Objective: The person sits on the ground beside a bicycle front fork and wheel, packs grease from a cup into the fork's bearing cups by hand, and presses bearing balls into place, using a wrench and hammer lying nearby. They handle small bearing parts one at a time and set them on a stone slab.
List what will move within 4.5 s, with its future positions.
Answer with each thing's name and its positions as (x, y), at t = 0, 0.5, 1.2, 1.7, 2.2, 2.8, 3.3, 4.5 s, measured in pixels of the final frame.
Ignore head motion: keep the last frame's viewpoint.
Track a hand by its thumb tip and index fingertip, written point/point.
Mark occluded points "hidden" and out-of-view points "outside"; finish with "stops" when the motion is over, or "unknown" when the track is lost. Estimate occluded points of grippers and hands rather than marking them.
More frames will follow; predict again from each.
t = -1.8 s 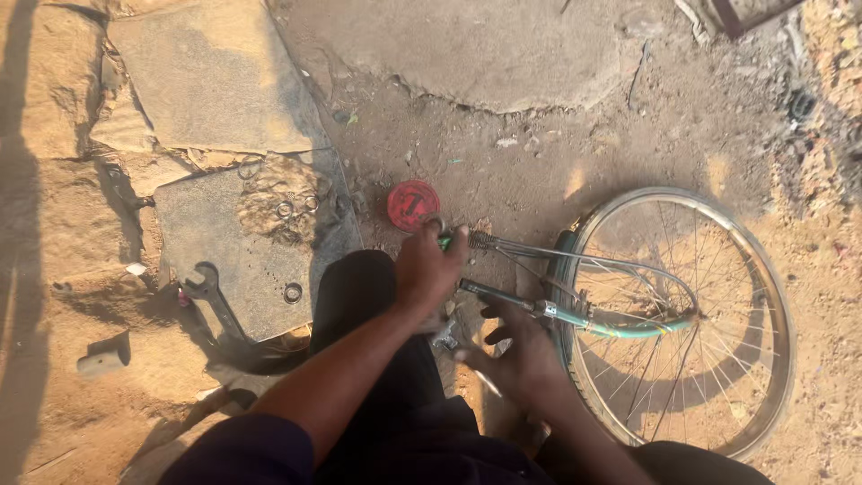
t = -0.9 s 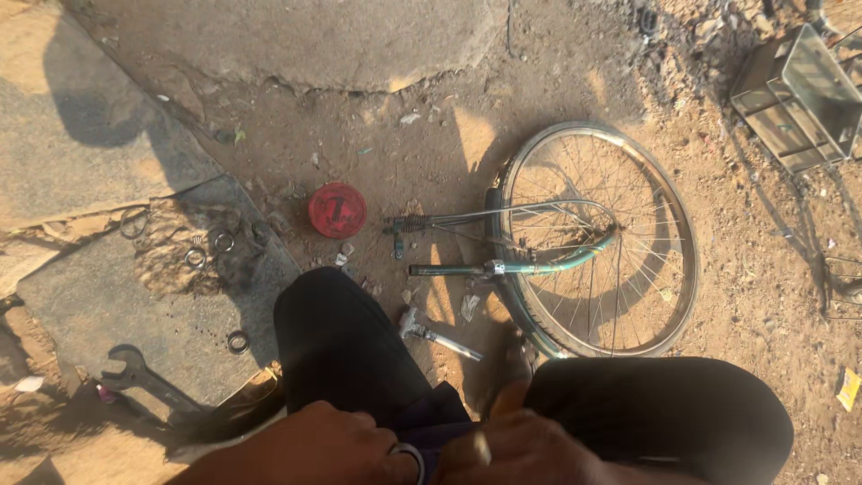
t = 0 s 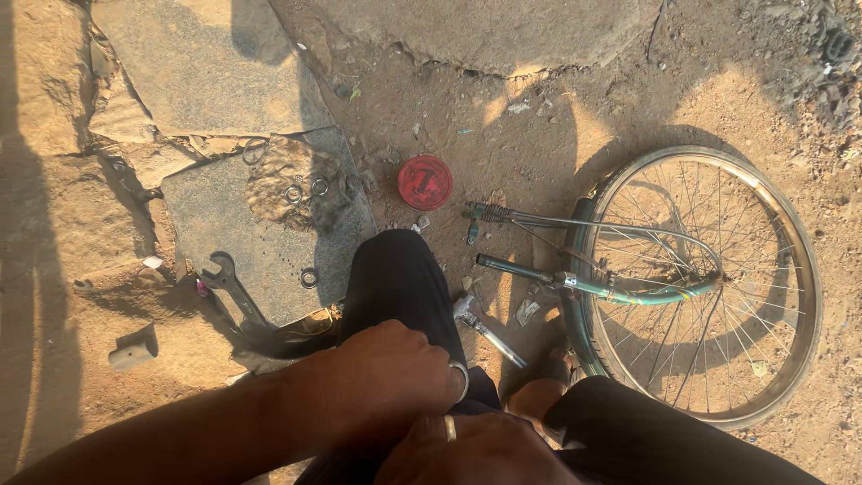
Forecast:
small green packet of bearing balls: hidden (376, 362) hidden hidden (328, 257) (324, 259) (321, 261) (291, 226)
shiny steel bearing cup: (457, 381) (421, 335) (353, 266) (342, 269) (342, 261) (323, 219) stops
left hand: (420, 418)/(421, 395) (386, 422)/(401, 366) (369, 286)/(356, 274) (341, 272)/(321, 256) (349, 258)/(335, 253) (326, 225)/(315, 221) (334, 236)/(329, 233) (416, 190)/(398, 186)
right hand: outside/(401, 473) outside/(419, 473) (439, 484)/(429, 467) (477, 440)/(471, 404) (602, 398)/(594, 377) (582, 396)/(583, 384) (579, 394)/(578, 384) (563, 396)/(566, 379)

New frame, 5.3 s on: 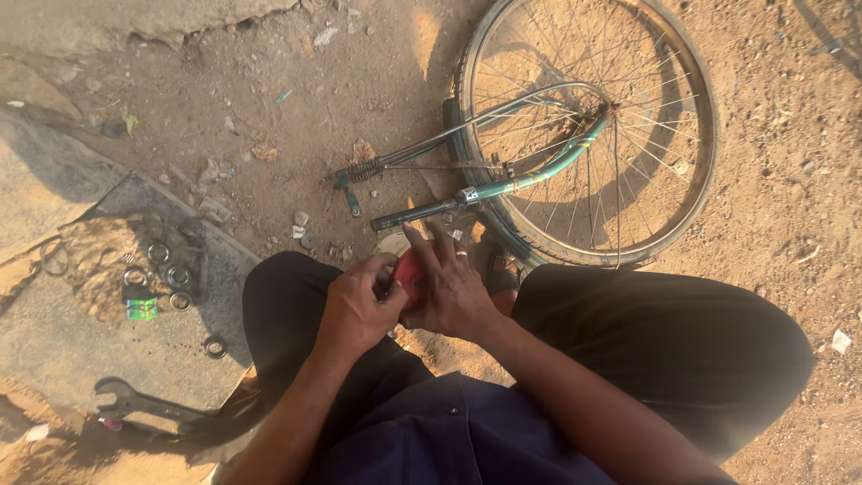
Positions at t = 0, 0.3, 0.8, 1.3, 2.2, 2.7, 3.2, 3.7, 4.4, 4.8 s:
red plastic lid: (409, 278) (426, 275) (418, 275) (434, 269) (108, 312) (135, 417) (157, 398) stops
cream-colored grease cup: (395, 261) (395, 272) (377, 259) (348, 248) (328, 242) stops
small steel bearing ring: (179, 300) (179, 300) (179, 300) (179, 300) (179, 300) (179, 300) (176, 331) (173, 365) (281, 267) (280, 268)
left hand: (398, 283)/(392, 264) (378, 272)/(386, 269) (353, 228)/(375, 233) (323, 198)/(319, 228) (176, 295)/(60, 316) (169, 323)/(111, 331) (184, 300)/(165, 294) (171, 335)/(173, 333) (296, 282)/(280, 268) (294, 279)/(279, 270)
right hand: (401, 321)/(411, 225) (404, 291)/(438, 221) (410, 271)/(422, 233) (426, 261)/(441, 231) (439, 234)/(431, 241) (432, 230)/(400, 258) unknown

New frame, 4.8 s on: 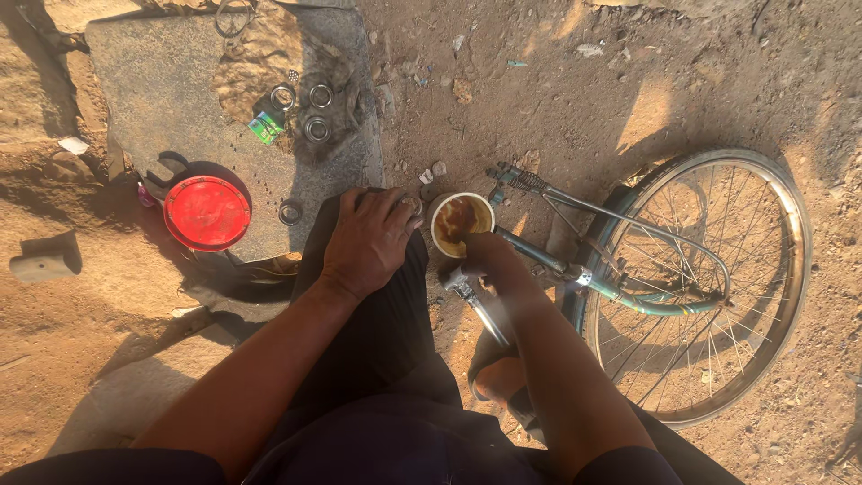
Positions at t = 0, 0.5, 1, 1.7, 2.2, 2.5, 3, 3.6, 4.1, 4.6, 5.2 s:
small steel bearing ring: (411, 206) (419, 189) (577, 269) (606, 283) (616, 323) (609, 305) (605, 296) (607, 316) (611, 314) (619, 300) (616, 307)
left hand: (415, 226)/(409, 207) (432, 203)/(416, 163) (566, 283)/(583, 239) (595, 305)/(612, 253) (606, 342)/(636, 283) (607, 332)/(625, 259) (597, 327)/(615, 262) (594, 335)/(619, 275) (603, 338)/(628, 283) (608, 331)/(632, 272) (608, 338)/(629, 273)
right hand: (455, 279)/(449, 228) (541, 329)/(542, 269) (539, 386)/(584, 281) (567, 400)/(574, 308) (592, 400)/(611, 300) (583, 421)/(610, 306) (570, 402)/(589, 308) (558, 384)/(594, 309) (573, 382)/(615, 310) (555, 390)/(606, 314) (558, 387)/(640, 310)

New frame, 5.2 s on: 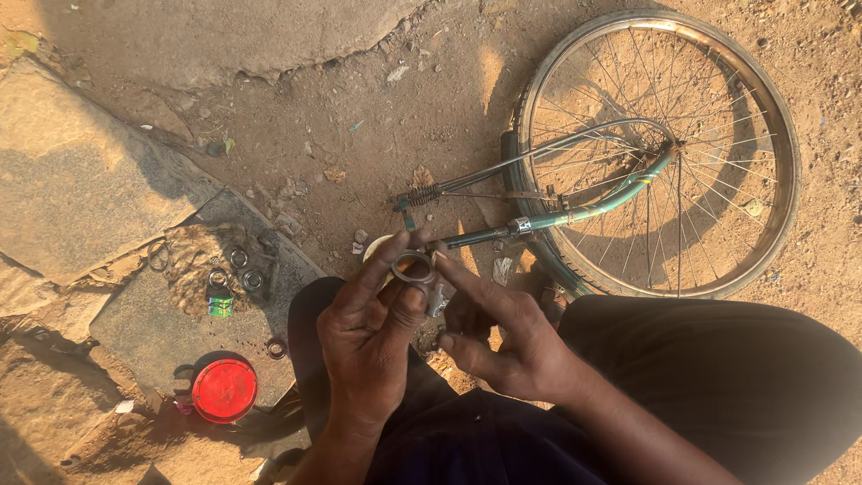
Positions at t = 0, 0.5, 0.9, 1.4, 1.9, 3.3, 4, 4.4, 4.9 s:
small steel bearing ring: (414, 267) (422, 270) (412, 270) (417, 276) (411, 275) (346, 250) (247, 300) stops
shiny steel bearing cup: (252, 280) (252, 280) (252, 280) (252, 280) (252, 280) (252, 280) (252, 280) (271, 289) (298, 302)
left hand: (415, 294)/(402, 238) (415, 299)/(413, 247) (416, 296)/(413, 246) (417, 296)/(407, 243) (421, 296)/(413, 242) (365, 264)/(366, 214) (246, 298)/(243, 289) (275, 278)/(245, 262) (293, 308)/(308, 303)
right hand: (439, 349)/(437, 254) (469, 350)/(442, 284) (461, 341)/(444, 272) (448, 360)/(445, 264) (463, 370)/(442, 272) (486, 335)/(458, 283) (488, 293)/(478, 261) (466, 309)/(456, 274) (429, 307)/(413, 278)

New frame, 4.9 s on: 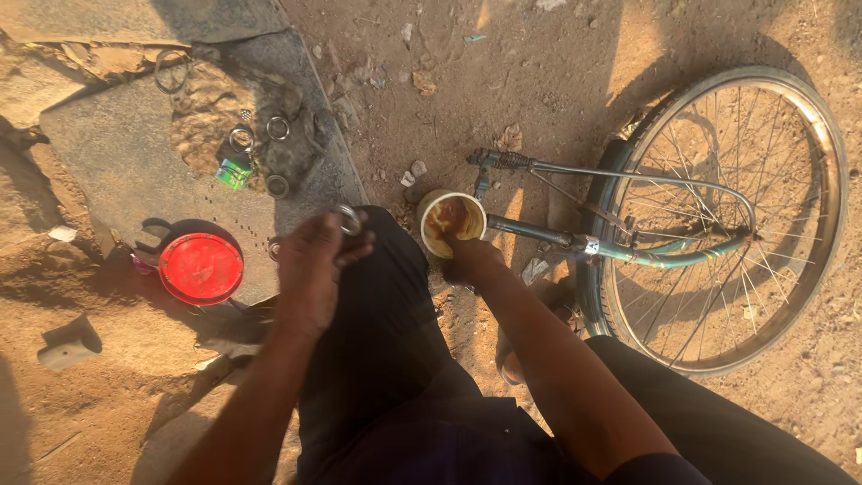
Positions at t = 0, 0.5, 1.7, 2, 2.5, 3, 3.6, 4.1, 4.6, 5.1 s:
shiny steel bearing cup: (347, 221) (377, 218) (612, 317) (618, 340) (613, 322) (627, 344) (627, 333) (607, 321) (622, 340) (412, 245)
left hand: (333, 221)/(349, 222) (383, 223)/(370, 186) (572, 328)/(585, 254) (562, 332)/(586, 273) (562, 328)/(581, 257) (578, 344)/(597, 267) (575, 342)/(592, 279) (556, 330)/(573, 266) (564, 331)/(588, 279) (422, 250)/(415, 210)
right hand: (448, 269)/(441, 231) (476, 262)/(465, 221) (543, 395)/(582, 296) (557, 382)/(580, 296) (554, 374)/(597, 308) (553, 399)/(597, 298) (558, 408)/(597, 315) (555, 401)/(579, 326) (552, 361)/(593, 287) (491, 273)/(486, 228)

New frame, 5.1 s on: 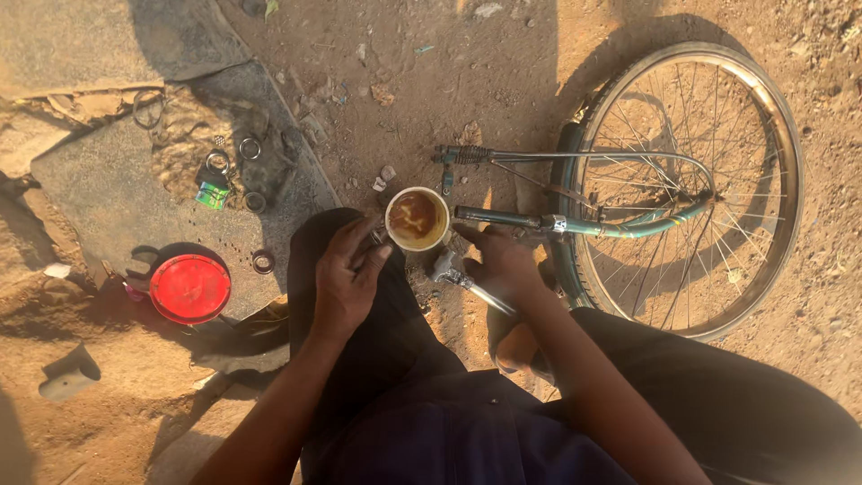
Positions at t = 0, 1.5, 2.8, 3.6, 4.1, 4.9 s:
shiny steel bearing cup: (379, 236) (492, 239) (494, 241) (506, 253) (495, 232) (513, 259)
left hand: (392, 243)/(380, 206) (482, 254)/(498, 201) (488, 267)/(499, 211) (489, 267)/(504, 218) (488, 257)/(499, 206) (492, 275)/(507, 219)
right hand: (466, 262)/(456, 220) (503, 307)/(517, 238) (507, 317)/(522, 244) (510, 319)/(513, 246) (502, 320)/(525, 245) (510, 320)/(529, 238)

